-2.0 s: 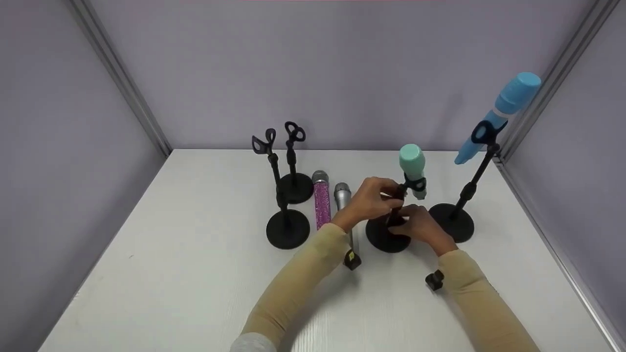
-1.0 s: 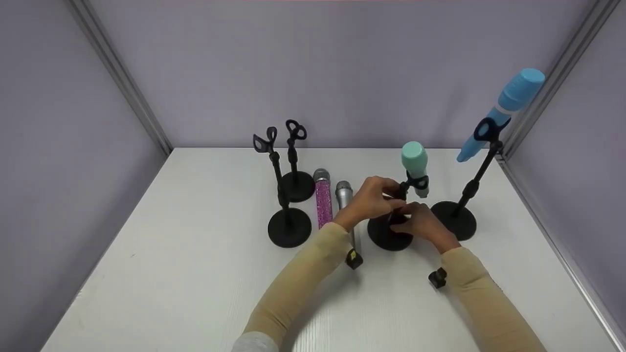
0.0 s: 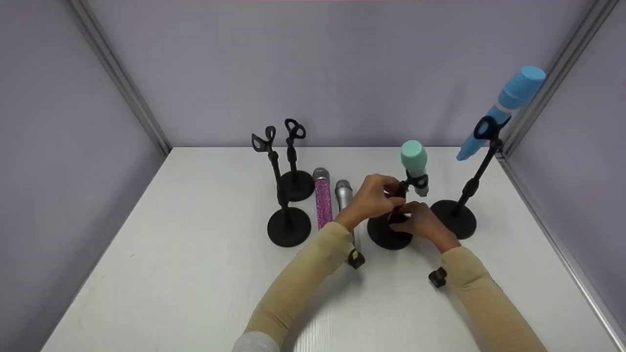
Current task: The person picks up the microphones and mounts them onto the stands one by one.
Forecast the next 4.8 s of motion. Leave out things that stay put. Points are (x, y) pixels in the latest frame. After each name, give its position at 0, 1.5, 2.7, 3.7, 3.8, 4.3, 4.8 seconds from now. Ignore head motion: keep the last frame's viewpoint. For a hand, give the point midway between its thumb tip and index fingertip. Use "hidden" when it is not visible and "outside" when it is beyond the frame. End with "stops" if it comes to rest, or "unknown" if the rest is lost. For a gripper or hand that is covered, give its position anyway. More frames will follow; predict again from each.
black stand with mint green microphone: (401, 196) (401, 195) (400, 197) (402, 183) (402, 181) (405, 173) (406, 170)
left hand: (402, 198) (402, 199) (382, 231) (388, 216) (388, 214) (392, 205) (393, 203)
right hand: (392, 220) (392, 219) (389, 233) (393, 218) (393, 216) (395, 210) (397, 206)

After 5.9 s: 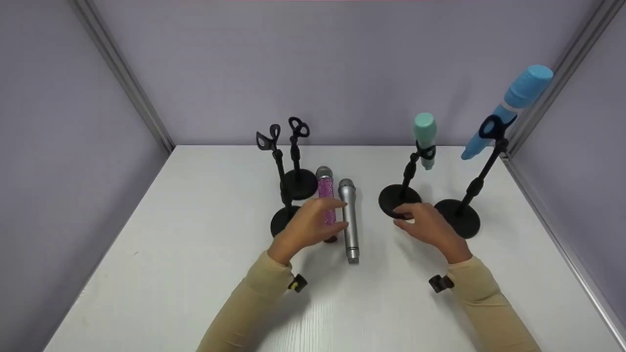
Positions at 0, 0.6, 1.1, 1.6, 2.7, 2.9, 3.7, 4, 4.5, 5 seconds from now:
silver microphone: (350, 220) (350, 220) (350, 220) (350, 220) (352, 213) (353, 203) (356, 203) (356, 203) (356, 200) (350, 184)
left hand: (345, 216) (290, 212) (279, 209) (281, 215) (282, 218) (285, 219) (289, 219) (289, 219) (292, 224) (294, 226)
right hand: (393, 218) (391, 218) (379, 219) (370, 208) (347, 203) (347, 192) (349, 189) (352, 188) (353, 183) (351, 167)

